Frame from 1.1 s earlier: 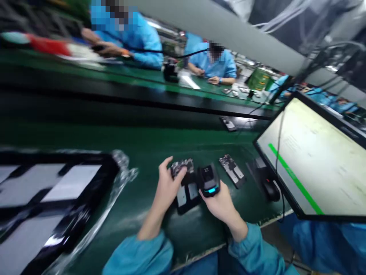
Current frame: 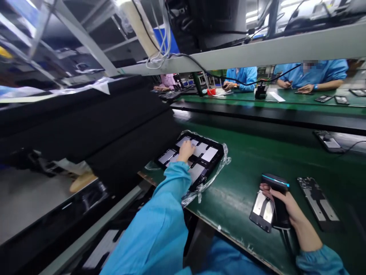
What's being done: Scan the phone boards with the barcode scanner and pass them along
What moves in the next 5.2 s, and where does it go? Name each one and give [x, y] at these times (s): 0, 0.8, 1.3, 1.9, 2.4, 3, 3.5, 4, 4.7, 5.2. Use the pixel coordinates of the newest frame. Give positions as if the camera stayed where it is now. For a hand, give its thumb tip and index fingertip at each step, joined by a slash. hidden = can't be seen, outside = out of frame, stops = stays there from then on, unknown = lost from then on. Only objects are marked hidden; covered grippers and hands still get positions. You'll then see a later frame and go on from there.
black handheld barcode scanner: [277, 192] [276, 196] [284, 190] [308, 213] [347, 232] [345, 258] [329, 200] [323, 195] [286, 217] [288, 217]
black phone with exposed board: [264, 208] [264, 208] [269, 208] [275, 180] [306, 138] stops
black phone with exposed board: [318, 202] [318, 202] [318, 202] [318, 202] [318, 202] [296, 189] [301, 192] [309, 196] [268, 170] [270, 186]
flat silver phone battery: [223, 154] [258, 167] [279, 211] [282, 183] [307, 139] stops
left hand: [194, 148]/[192, 145] [248, 160]/[247, 154] [265, 203]/[267, 194] [269, 169]/[262, 163] [285, 175]/[274, 163] [299, 196]/[294, 188] [297, 192]/[298, 179] [304, 200]/[303, 186] [261, 160]/[274, 163] [275, 175]/[272, 175]
right hand: [269, 189]/[263, 186] [268, 200]/[266, 193] [278, 186]/[273, 181] [296, 213]/[295, 198] [327, 222]/[325, 211] [336, 252]/[324, 235] [320, 188]/[314, 184] [316, 191]/[311, 185] [279, 228]/[280, 234] [273, 228]/[275, 214]

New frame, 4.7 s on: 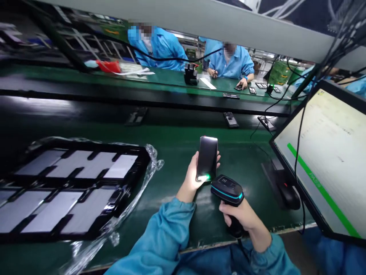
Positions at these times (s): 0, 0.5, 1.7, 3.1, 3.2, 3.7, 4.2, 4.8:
black handheld barcode scanner: [228, 194] [228, 195] [227, 200] [223, 186] [223, 189] [231, 189] [239, 192] [218, 204]
black phone with exposed board: [207, 159] [211, 173] [213, 170] [212, 167] [213, 166] [212, 171] [214, 172] [214, 169]
left hand: [201, 150]/[215, 148] [217, 160]/[215, 160] [215, 157]/[216, 164] [206, 157]/[210, 164] [206, 158]/[211, 164] [208, 160]/[210, 163] [209, 164]/[208, 163] [213, 162]/[207, 160]
right hand: [222, 208]/[224, 212] [216, 213]/[218, 198] [222, 211]/[224, 207] [212, 198]/[217, 194] [212, 199]/[216, 195] [217, 200]/[224, 205] [223, 205]/[230, 212] [210, 219]/[210, 209]

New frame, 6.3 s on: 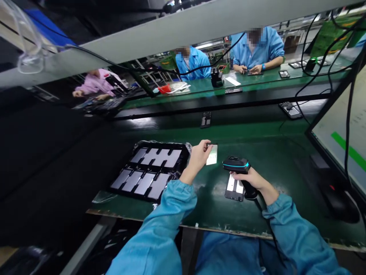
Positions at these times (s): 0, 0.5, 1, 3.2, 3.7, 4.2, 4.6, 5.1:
black handheld barcode scanner: [239, 170] [245, 167] [248, 162] [258, 198] [241, 185] [246, 186] [229, 174] [246, 177]
black phone with exposed board: [236, 185] [236, 185] [241, 190] [260, 119] stops
black phone with exposed board: [206, 119] [206, 119] [206, 119] [226, 161] [241, 164] [240, 167] [240, 159] [240, 166]
flat silver phone battery: [212, 154] [215, 156] [242, 189] [261, 120] stops
left hand: [211, 146]/[210, 143] [215, 150]/[214, 146] [235, 183]/[236, 176] [215, 147]/[233, 147] [234, 153]/[232, 154] [231, 151]/[229, 155] [223, 151]/[228, 156] [225, 156]/[225, 157]
right hand: [234, 177]/[233, 173] [239, 169]/[236, 166] [242, 161]/[239, 158] [256, 215]/[251, 212] [231, 196]/[235, 191] [236, 194]/[242, 195] [221, 186]/[224, 182] [231, 187]/[238, 193]

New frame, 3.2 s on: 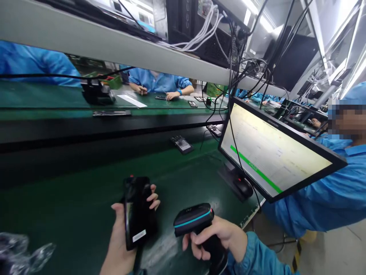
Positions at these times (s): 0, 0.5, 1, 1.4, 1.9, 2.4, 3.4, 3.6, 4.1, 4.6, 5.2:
black handheld barcode scanner: [196, 225] [173, 227] [180, 222] [151, 225] [178, 211] [164, 245] [185, 206] [182, 208] [175, 200] [174, 207] [181, 198]
black phone with exposed board: [138, 212] [161, 202] [160, 206] [158, 197] [160, 206] [161, 203] [165, 224] [166, 235] [168, 228] stops
flat silver phone battery: hidden hidden hidden hidden hidden hidden hidden hidden hidden outside [113, 217]
left hand: [113, 200]/[149, 185] [154, 192]/[149, 196] [147, 193]/[144, 199] [132, 198]/[143, 202] [139, 203]/[139, 205] [143, 203]/[136, 204] [168, 207]/[152, 191] [165, 200]/[160, 195] unknown
right hand: [198, 244]/[193, 247] [162, 254]/[167, 241] [168, 245]/[177, 238] [139, 253]/[144, 243] [159, 239]/[172, 240] [157, 268]/[157, 257] [174, 223]/[173, 208] [174, 224]/[172, 214] [168, 200]/[163, 203] [166, 218]/[158, 215] [173, 203]/[167, 204]

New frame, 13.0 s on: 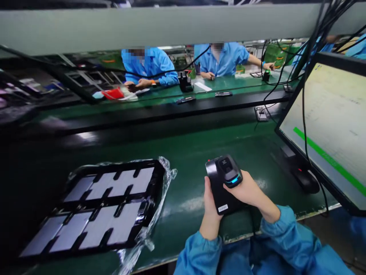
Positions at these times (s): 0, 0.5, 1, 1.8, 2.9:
black handheld barcode scanner: [229, 171] [245, 206] [233, 182] [239, 183] [244, 180]
black phone with red tab: [220, 187] [202, 169] [219, 166] [225, 166] [222, 176]
left hand: [211, 178]/[224, 173] [187, 161]/[211, 158] [213, 167]/[224, 165] [230, 171]/[221, 158] [213, 163]/[222, 167]
right hand: [225, 185]/[227, 181] [243, 232]/[244, 222] [218, 201]/[230, 171] [226, 201]/[235, 175] [233, 199]/[237, 189]

